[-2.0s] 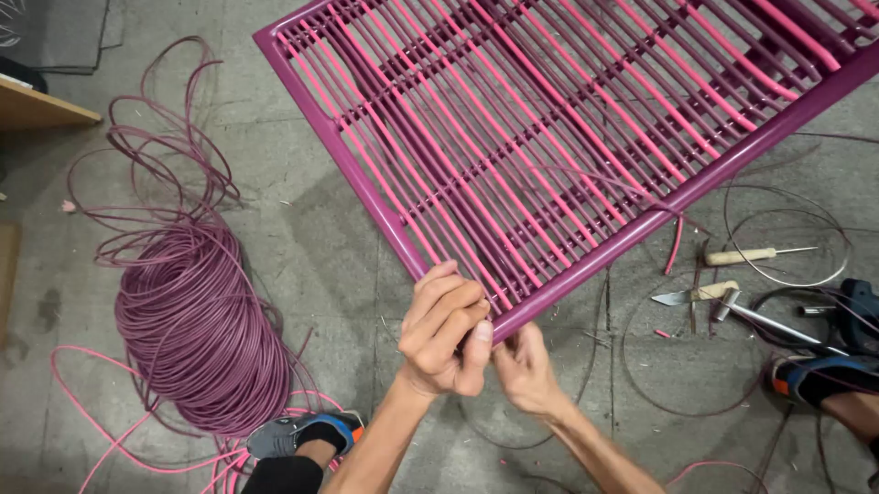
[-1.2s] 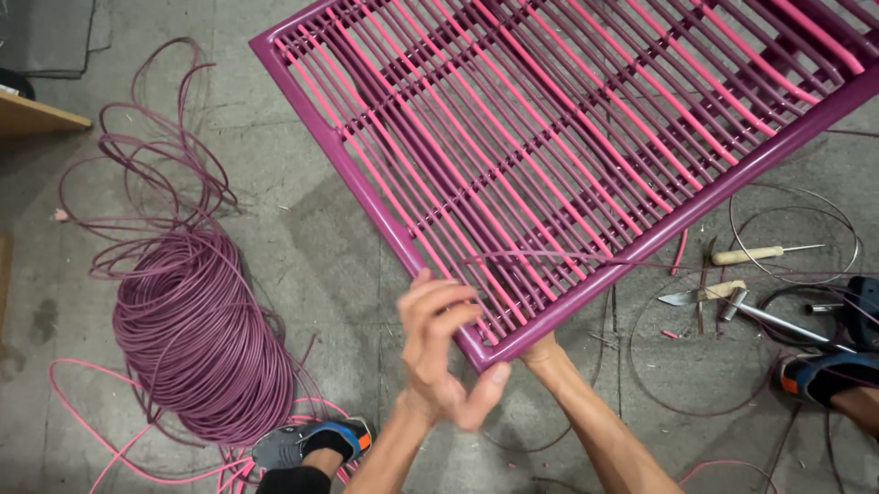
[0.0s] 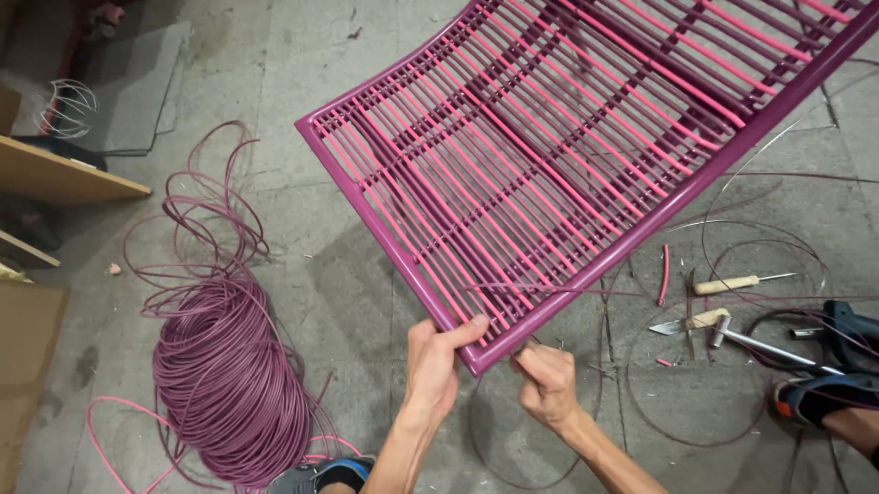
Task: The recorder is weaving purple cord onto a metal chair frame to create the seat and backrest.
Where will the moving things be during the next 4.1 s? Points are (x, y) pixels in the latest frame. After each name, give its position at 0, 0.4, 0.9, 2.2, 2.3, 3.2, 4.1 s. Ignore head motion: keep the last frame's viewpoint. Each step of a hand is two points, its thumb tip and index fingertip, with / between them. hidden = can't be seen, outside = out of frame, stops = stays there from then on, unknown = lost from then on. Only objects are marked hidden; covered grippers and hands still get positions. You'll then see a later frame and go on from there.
purple cord strand: (536, 288) (563, 377) (534, 341) (536, 337) (544, 336) (537, 309) (499, 303)
right hand: (531, 376)/(515, 358) (588, 412)/(599, 416) (564, 384)/(542, 341) (523, 365)/(519, 353) (512, 352)/(506, 334) (509, 346)/(510, 324) (496, 323)/(496, 294)

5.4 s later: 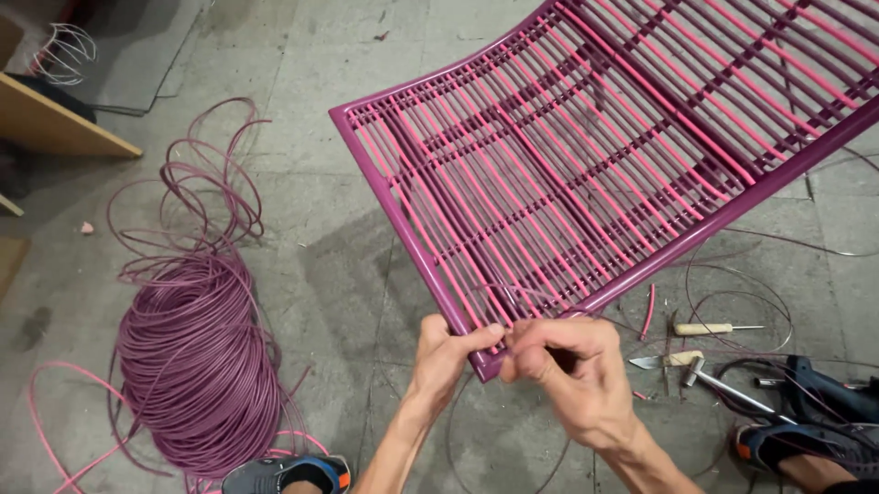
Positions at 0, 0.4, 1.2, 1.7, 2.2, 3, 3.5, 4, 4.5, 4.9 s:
purple cord strand: (515, 322) (543, 342) (740, 292) (674, 221) (646, 239) (665, 250) (791, 157) (667, 316) (589, 235) (686, 224)
left hand: (496, 329)/(499, 319) (489, 326)/(495, 328) (533, 356)/(526, 316) (654, 246)/(667, 263) (601, 273)/(607, 293) (696, 247)/(724, 204) (747, 192)/(782, 198) (551, 343)/(540, 318) (561, 265)/(567, 285) (659, 249)/(660, 276)
right hand: (512, 358)/(512, 375) (556, 354)/(545, 380) outside (545, 343)/(541, 318) (680, 267)/(664, 272) (638, 283)/(624, 261) (532, 346)/(521, 324) outside/(840, 135) unknown

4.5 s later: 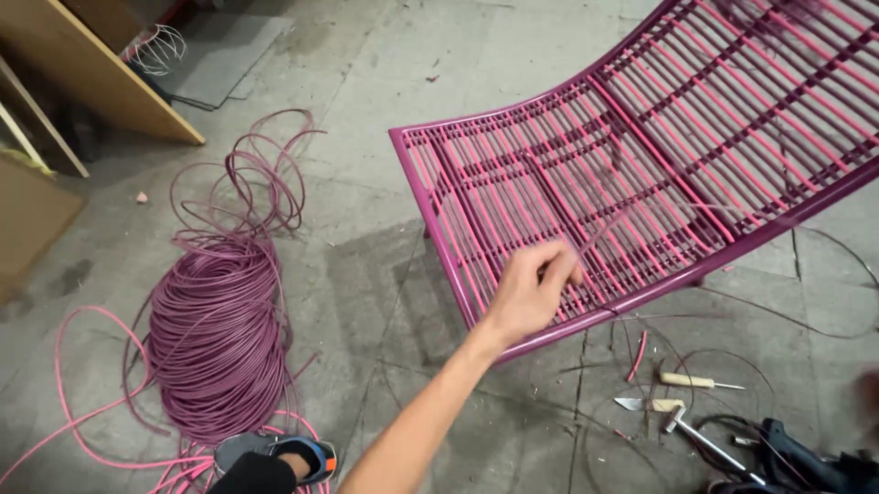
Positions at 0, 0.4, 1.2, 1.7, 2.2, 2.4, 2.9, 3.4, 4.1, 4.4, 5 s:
purple cord strand: (597, 236) (678, 236) (703, 256) (802, 215) (582, 315) (573, 287) (594, 312) (640, 297) (542, 292) (527, 295) (524, 275)
left hand: (571, 258)/(574, 278) (650, 240)/(649, 264) (674, 253)/(669, 202) (737, 228)/(768, 207) (661, 282)/(672, 270) (667, 291)/(661, 248) (775, 271)/(803, 272) (554, 285)/(562, 298) (746, 316)/(800, 281) (497, 328)/(497, 294) (511, 349)/(498, 330)

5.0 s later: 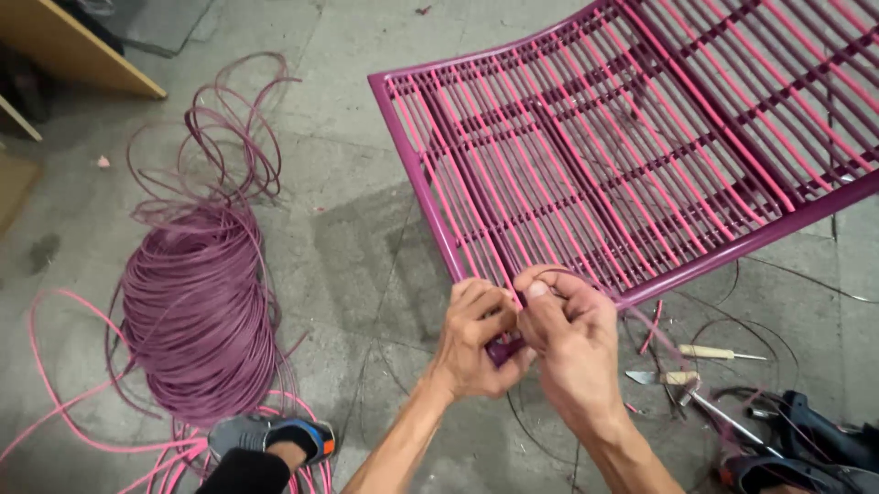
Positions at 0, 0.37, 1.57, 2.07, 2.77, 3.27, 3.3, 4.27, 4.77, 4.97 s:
purple cord strand: (543, 272) (570, 222) (524, 294) (512, 303) (532, 339) (545, 354) (544, 354) (528, 336) (539, 336) (540, 335)
left hand: (525, 355)/(510, 334) (529, 362)/(520, 323) (522, 359)/(511, 334) (527, 360)/(523, 336) (525, 359)/(521, 336) (527, 356)/(521, 326) (527, 356)/(521, 326) (506, 334)/(490, 305) (508, 332)/(507, 316) (509, 331)/(507, 315)
right hand: (532, 283)/(518, 284) (556, 225)/(546, 226) (513, 282)/(505, 275) (509, 361)/(510, 340) (495, 345)/(484, 326) (512, 350)/(504, 327) (522, 345)/(509, 324) (520, 362)/(503, 336) (532, 366)/(520, 350) (530, 365)/(517, 349)

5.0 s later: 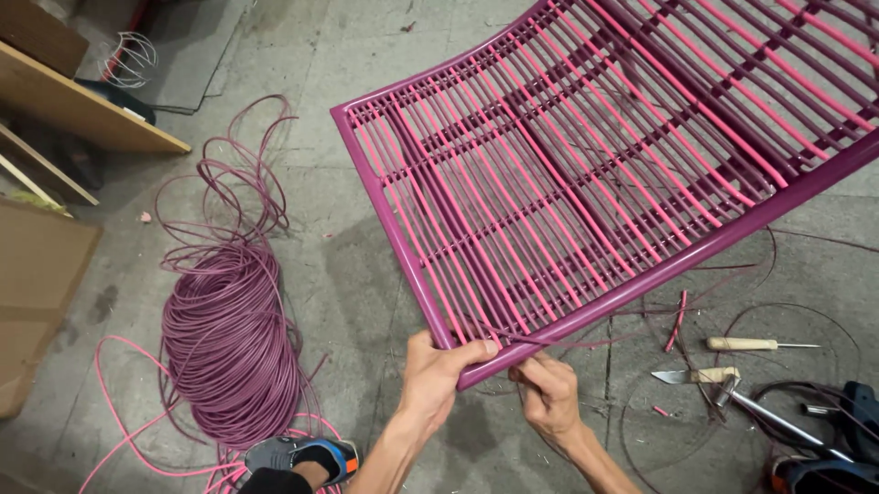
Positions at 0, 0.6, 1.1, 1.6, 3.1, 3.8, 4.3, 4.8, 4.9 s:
purple cord strand: (536, 343) (526, 365) (521, 385) (541, 307) (519, 378) (491, 299) (481, 299) (577, 289) (618, 288)
left hand: (489, 346)/(488, 329) (486, 337)/(486, 325) (487, 333)/(486, 321) (487, 334)/(485, 327) (487, 328)/(487, 314) (486, 329)/(489, 312) (484, 323)/(485, 316) (491, 339)/(453, 305) (521, 349)/(500, 312)
right hand: (530, 375)/(512, 360) (531, 420)/(525, 413) (533, 403)/(532, 396) (503, 365)/(502, 353) (517, 383)/(527, 361) (503, 322)/(500, 338) (468, 328)/(464, 338) (635, 234)/(595, 279) (790, 170)/(685, 251)

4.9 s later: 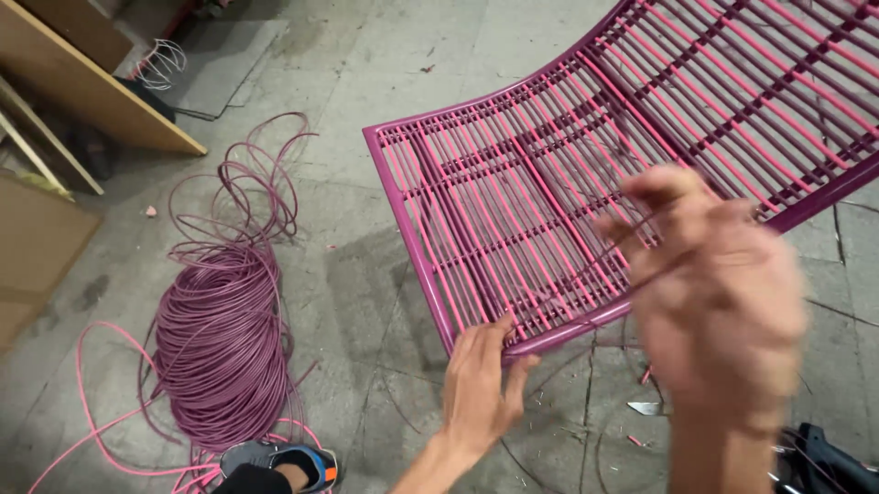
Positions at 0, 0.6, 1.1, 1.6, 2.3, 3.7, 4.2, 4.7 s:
purple cord strand: (632, 281) (608, 212) (567, 229) (590, 267) (600, 249) (602, 219) (540, 242) (533, 252)
left hand: (527, 354)/(512, 320) (598, 239)/(607, 243) (536, 254)/(544, 273) (536, 327)/(536, 314) (538, 297)/(550, 308) (577, 218)/(589, 216) (583, 91)/(600, 100) (576, 122)/(591, 161)
right hand: (746, 210)/(679, 260) (539, 339)/(536, 304) (602, 262)/(577, 246) (647, 202)/(627, 230) (654, 170)/(625, 202) (611, 228)/(607, 256) (521, 305)/(510, 314) (527, 317)/(537, 315)

